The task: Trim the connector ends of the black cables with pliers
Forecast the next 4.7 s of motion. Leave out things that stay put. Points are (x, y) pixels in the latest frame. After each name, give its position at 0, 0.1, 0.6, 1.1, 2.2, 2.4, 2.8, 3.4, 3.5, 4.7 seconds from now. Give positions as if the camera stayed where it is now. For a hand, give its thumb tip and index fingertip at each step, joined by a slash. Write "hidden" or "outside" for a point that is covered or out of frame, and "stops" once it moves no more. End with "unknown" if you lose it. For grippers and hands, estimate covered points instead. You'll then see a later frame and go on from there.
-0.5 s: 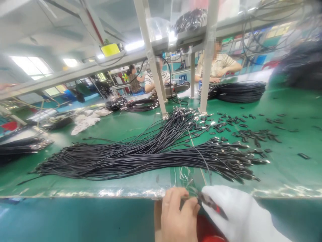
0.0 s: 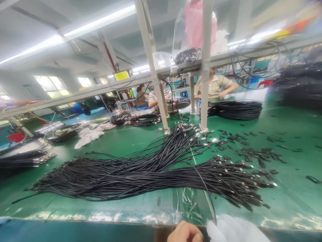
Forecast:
black cable with metal connector: (215, 197) (216, 197) (217, 201) (220, 200) (224, 198) (225, 198) (225, 198) (223, 199) (223, 200) (221, 194)

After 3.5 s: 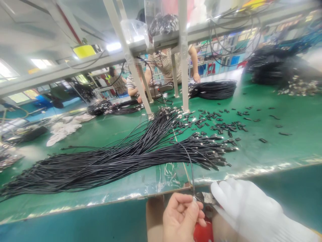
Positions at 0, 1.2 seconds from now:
left hand: (200, 202)/(193, 203) (193, 197)/(191, 197)
right hand: (224, 192)/(222, 198) (217, 191)/(211, 178)

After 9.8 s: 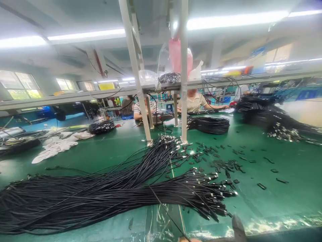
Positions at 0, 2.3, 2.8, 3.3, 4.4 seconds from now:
black cable with metal connector: hidden hidden (141, 206) (138, 210) (139, 197)
red and black handled cutting pliers: hidden hidden hidden outside (199, 241)

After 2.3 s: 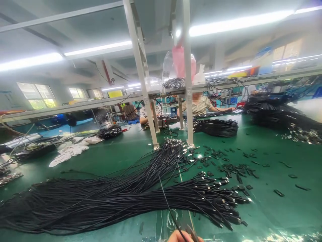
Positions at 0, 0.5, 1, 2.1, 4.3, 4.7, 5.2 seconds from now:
black cable with metal connector: hidden (153, 210) (149, 214) (150, 201) (144, 209) (158, 211) (166, 213)

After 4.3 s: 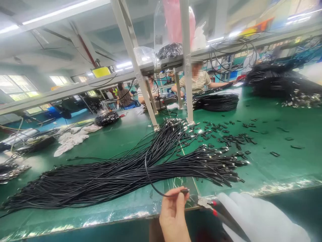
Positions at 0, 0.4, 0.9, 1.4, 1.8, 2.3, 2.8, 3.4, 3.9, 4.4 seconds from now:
black cable with metal connector: (150, 180) (163, 180) (171, 181) (176, 183) (177, 184) (178, 184) (175, 184) (171, 177) (166, 177) (167, 178)
red and black handled cutting pliers: (215, 208) (216, 203) (217, 209) (217, 214) (216, 211) (220, 216) (220, 216) (219, 211) (219, 213) (217, 211)
left hand: (182, 191)/(181, 191) (187, 200)/(185, 198) (195, 206)/(194, 204) (195, 209)/(196, 210) (193, 209)/(195, 209) (197, 212)/(198, 213) (196, 209)/(196, 211) (188, 197)/(187, 200) (185, 195)/(185, 196) (188, 197)/(187, 199)
right hand: (232, 209)/(222, 197) (233, 203)/(220, 182) (234, 205)/(217, 185) (236, 212)/(219, 189) (236, 209)/(219, 186) (238, 213)/(223, 193) (238, 210)/(228, 204) (227, 212)/(228, 209) (232, 215)/(220, 197) (235, 213)/(222, 190)

